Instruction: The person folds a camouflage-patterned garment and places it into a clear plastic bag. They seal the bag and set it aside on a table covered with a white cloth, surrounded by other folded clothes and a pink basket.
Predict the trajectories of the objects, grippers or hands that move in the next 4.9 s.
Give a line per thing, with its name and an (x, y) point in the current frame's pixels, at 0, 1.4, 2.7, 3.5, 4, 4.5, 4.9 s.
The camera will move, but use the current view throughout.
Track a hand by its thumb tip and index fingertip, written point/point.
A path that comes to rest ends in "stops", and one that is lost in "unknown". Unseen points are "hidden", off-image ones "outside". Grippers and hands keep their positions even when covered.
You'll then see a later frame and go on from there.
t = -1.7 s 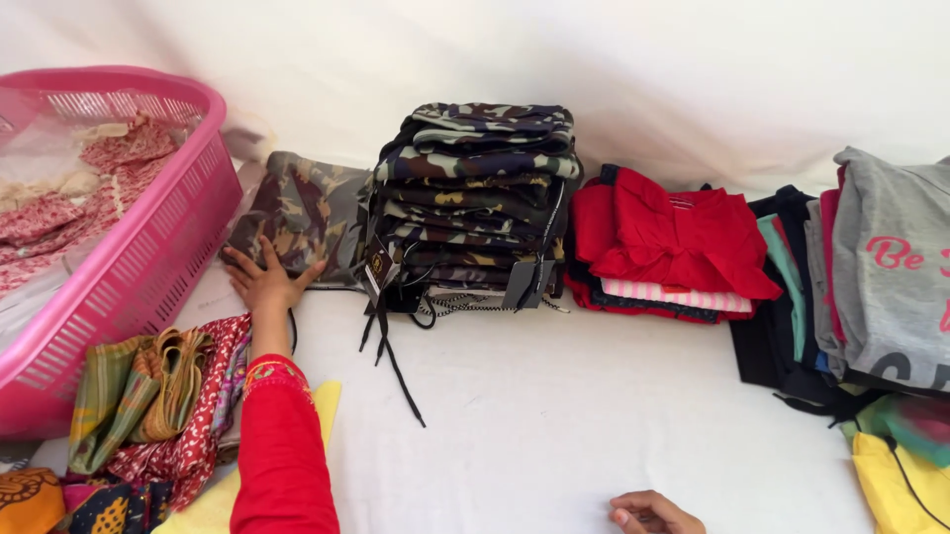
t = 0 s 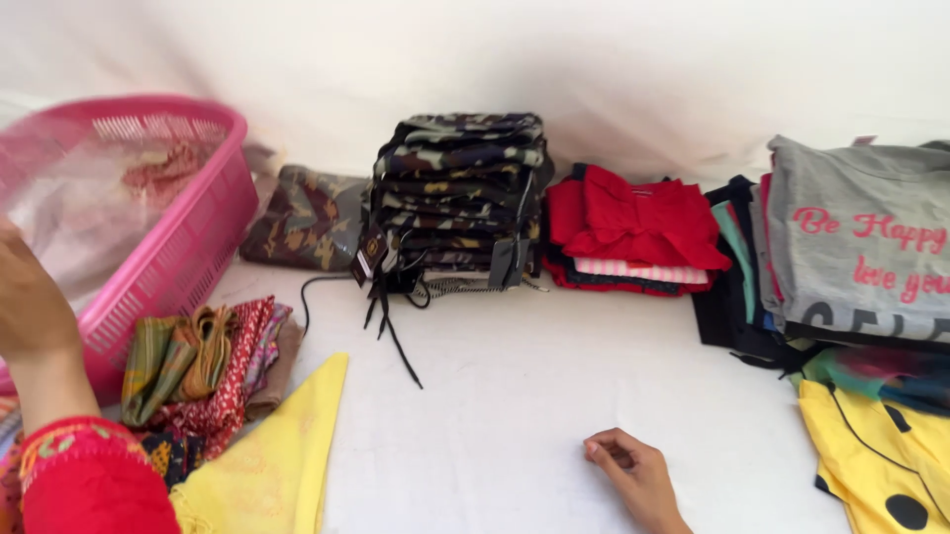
clear plastic bag: (82, 208) (534, 457) (552, 446) (480, 322) (515, 407) (526, 420) (526, 438)
left hand: (30, 260)/(29, 260) (658, 529)/(642, 511) (493, 375)/(471, 355) (501, 382)/(503, 354) (595, 467)/(563, 461) (635, 501)/(597, 402) (604, 452)/(593, 426)
right hand: (590, 443)/(587, 443) (587, 455)/(583, 417) (590, 443)/(592, 409) (626, 412)/(606, 406) (670, 411)/(644, 369) (675, 412)/(646, 370) (638, 426)/(650, 369)

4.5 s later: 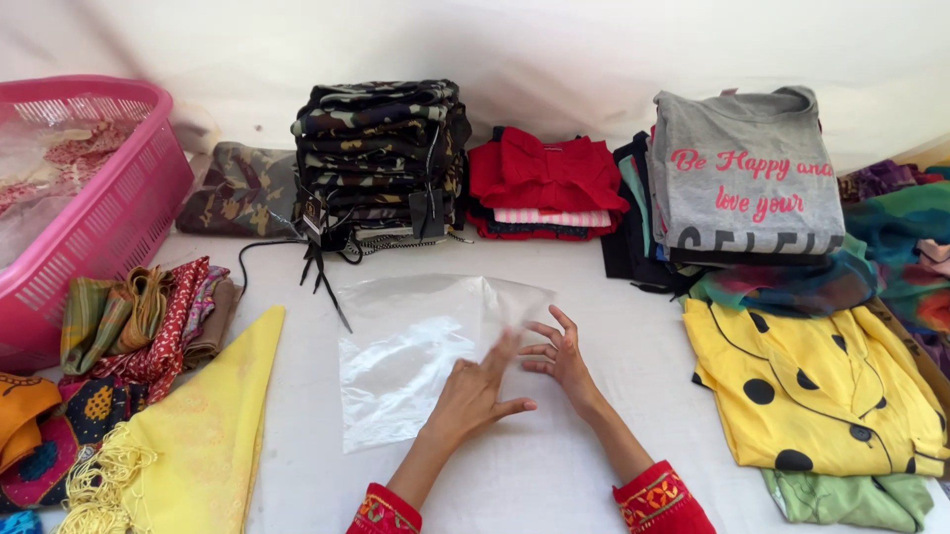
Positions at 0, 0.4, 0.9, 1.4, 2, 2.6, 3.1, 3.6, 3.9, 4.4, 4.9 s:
clear plastic bag: (445, 359) (445, 377) (437, 399) (455, 388) (419, 383) stops
folded blue-green camouflage garment: (377, 104) (377, 104) (377, 104) (377, 104) (377, 104) (377, 104) (368, 96) (364, 30) (434, 40) (491, 290) (537, 368)
left hand: (537, 416)/(506, 335) (510, 377)/(504, 358) (504, 366)/(492, 330) (536, 390)/(522, 354) (554, 415)/(549, 367) (568, 438)/(562, 401) (562, 418)/(549, 389) (563, 418)/(557, 385) (562, 425)/(549, 379) (562, 438)/(575, 413) (606, 526)/(588, 505)
right hand: (569, 334)/(554, 307) (542, 353)/(556, 306) (551, 391)/(570, 302) (569, 347)/(568, 318) (451, 209)/(446, 167) (359, 123)/(363, 83) (381, 124)/(366, 83) (408, 15)/outside outside (547, 301)/(525, 274) (619, 421)/(575, 389)

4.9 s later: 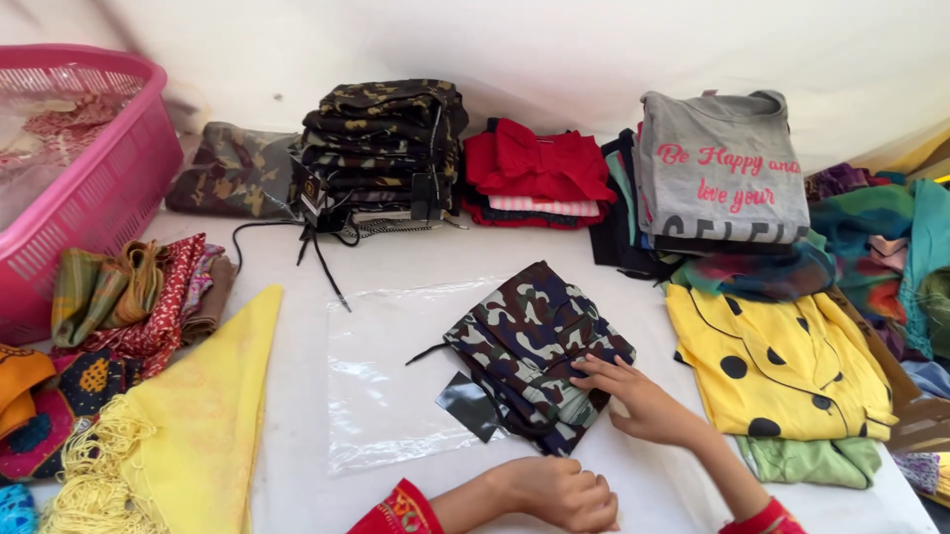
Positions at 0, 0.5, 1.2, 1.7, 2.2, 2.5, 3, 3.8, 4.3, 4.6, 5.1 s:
clear plastic bag: (423, 374) (423, 374) (423, 374) (423, 374) (420, 362) (423, 370) (424, 377) (423, 352) stops
folded blue-green camouflage garment: (539, 353) (529, 356) (537, 365) (539, 367) (664, 321) (744, 375) (688, 366) (612, 364) (587, 369) (588, 383) (581, 373)
left hand: (607, 502)/(588, 483) (463, 330)/(418, 307) (484, 339)/(441, 309) (483, 339)/(453, 305) (497, 357)/(485, 344) (483, 349)/(495, 340) (538, 404)/(531, 353) (514, 353)/(521, 342) (514, 350)/(521, 328) (521, 357)/(526, 334) (531, 367)/(526, 334)
right hand: (615, 403)/(574, 374) (554, 312)/(579, 291) (547, 325)/(563, 305) (516, 359)/(540, 321) (669, 306)/(684, 277) (756, 343)/(771, 304) (707, 385)/(714, 332) (613, 382)/(613, 346) (572, 400)/(563, 310) (573, 416)/(550, 360) (552, 391)/(535, 351)

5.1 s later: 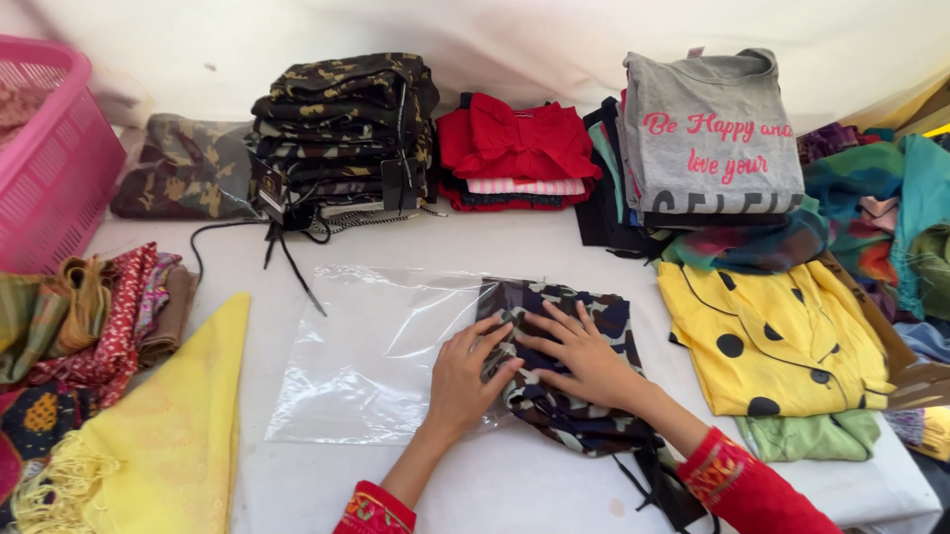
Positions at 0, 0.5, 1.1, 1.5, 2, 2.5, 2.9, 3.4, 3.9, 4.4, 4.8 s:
clear plastic bag: (407, 356) (411, 356) (407, 364) (401, 359) (408, 359) (409, 359) (415, 358) (391, 355) (473, 357) (456, 339) (450, 330)
folded blue-green camouflage garment: (567, 363) (567, 351) (558, 365) (524, 360) (492, 360) (449, 361) (415, 359) (363, 355) (452, 349) (428, 328) (417, 321)
left hand: (516, 360)/(510, 325) (504, 358)/(494, 352) (501, 349)/(490, 313) (512, 363)/(498, 315) (518, 369)/(499, 319) (520, 371)/(501, 316) (520, 367)/(499, 313) (520, 368)/(501, 313) (522, 378)/(524, 352) (318, 323)/(312, 306) (321, 309)/(316, 299)
right hand: (538, 381)/(520, 341) (554, 378)/(535, 349) (570, 405)/(557, 342) (529, 392)/(522, 340) (551, 356)/(558, 324) (551, 333)/(517, 323) (511, 349)/(489, 338) (474, 370)/(466, 331) (548, 423)/(533, 388) (502, 399)/(469, 380) (478, 395)/(456, 356)

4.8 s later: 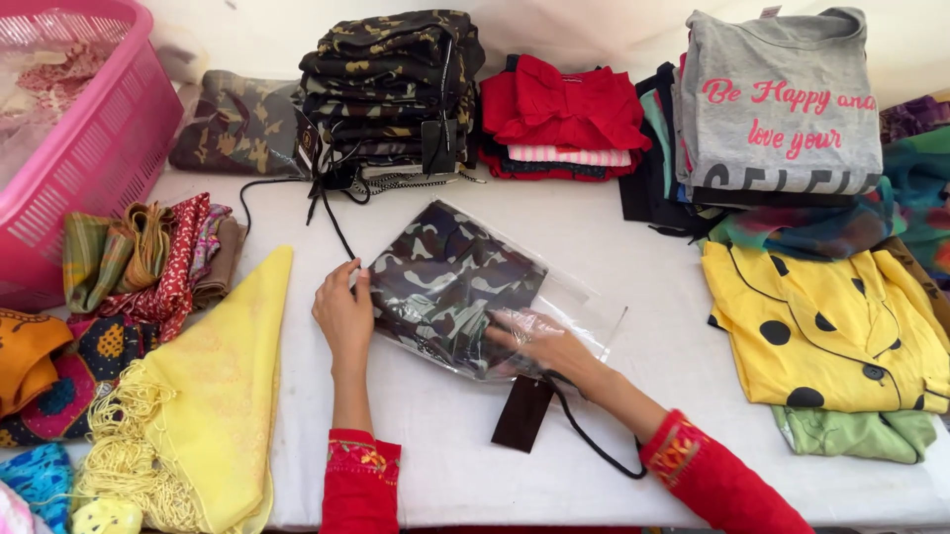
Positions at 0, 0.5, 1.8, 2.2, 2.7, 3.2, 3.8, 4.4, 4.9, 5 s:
clear plastic bag: (484, 303) (479, 307) (468, 307) (478, 303) (472, 301) (472, 303) (472, 314) (468, 319) (495, 313) (493, 310)
folded blue-green camouflage garment: (453, 291) (448, 293) (443, 291) (445, 287) (440, 285) (438, 288) (441, 295) (445, 298) (484, 295) (488, 300)
left hand: (362, 273)/(358, 263) (462, 280)/(449, 257) (471, 282)/(465, 264) (467, 280)/(462, 263) (467, 278)/(463, 263) (465, 281)/(464, 266) (503, 308)/(480, 270) (565, 474)/(560, 408) (489, 443)/(483, 428) (453, 427)/(448, 423)
right hand: (508, 368)/(488, 328) (585, 388)/(584, 363) (581, 314)/(577, 298) (490, 282)/(477, 284) (519, 305)/(524, 301) (482, 292)/(464, 280) (621, 306)/(611, 300) (561, 340)/(544, 302) (594, 398)/(578, 337) (614, 375)/(584, 340)

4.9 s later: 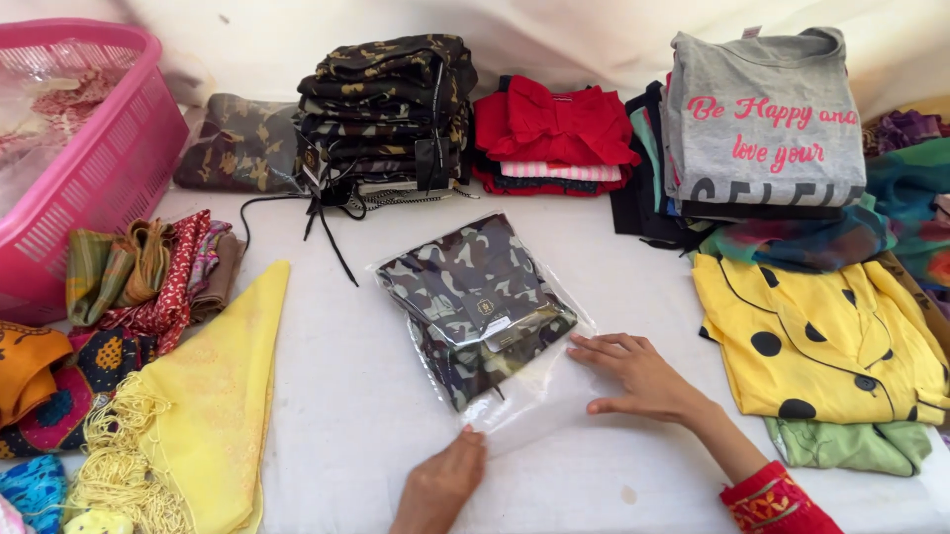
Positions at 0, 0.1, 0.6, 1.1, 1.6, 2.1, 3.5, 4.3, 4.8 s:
clear plastic bag: (487, 326) (485, 323) (487, 326) (487, 322) (492, 325) (493, 323) (505, 306) (476, 244) (476, 327)
folded blue-green camouflage garment: (477, 309) (480, 313) (481, 314) (481, 313) (488, 318) (490, 319) (502, 303) (473, 247) (476, 325)
left hand: (482, 456)/(475, 441) (445, 441)/(441, 437) (442, 451)/(437, 405) (431, 436)/(420, 426) (452, 447)/(454, 418) (457, 441)/(435, 420) (489, 397)/(496, 358) (474, 340)/(476, 318) (456, 356)/(445, 347)
right hand: (586, 410)/(570, 349) (604, 387)/(576, 353) (597, 353)/(585, 354) (604, 358)/(593, 356) (615, 342)/(604, 345) (612, 343)/(605, 348) (543, 384)/(523, 332) (554, 282)/(540, 269) (629, 318)/(636, 301)

